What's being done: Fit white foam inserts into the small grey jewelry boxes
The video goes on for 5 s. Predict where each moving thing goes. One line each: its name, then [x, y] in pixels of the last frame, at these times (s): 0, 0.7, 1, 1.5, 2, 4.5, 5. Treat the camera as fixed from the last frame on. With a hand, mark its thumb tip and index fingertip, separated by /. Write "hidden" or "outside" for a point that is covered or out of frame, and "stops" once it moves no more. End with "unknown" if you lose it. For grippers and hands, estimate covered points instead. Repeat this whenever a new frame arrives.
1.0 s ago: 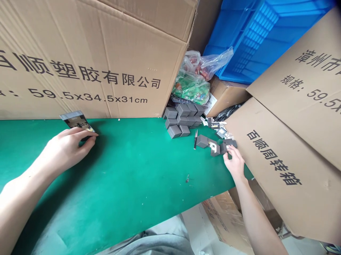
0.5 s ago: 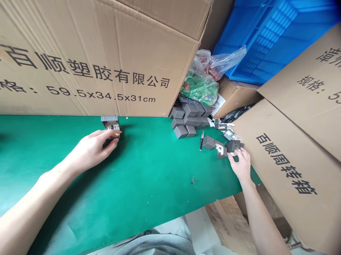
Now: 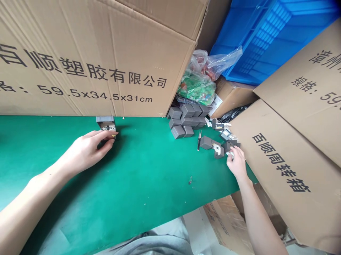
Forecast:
open grey jewelry box: [107, 125] [107, 126] [107, 126] [123, 134] [130, 140] [132, 146] [132, 146]
white foam insert: [231, 154] [232, 153] [234, 155] [236, 153] [156, 146] hidden [158, 152]
left hand: [114, 141]/[117, 136] [114, 142]/[117, 136] [114, 142]/[117, 136] [126, 150]/[130, 145] [130, 156]/[137, 152] unknown
right hand: [229, 154]/[227, 151] [230, 154]/[230, 148] [230, 152]/[230, 150] [231, 151]/[233, 151] [156, 142]/[155, 146] unknown

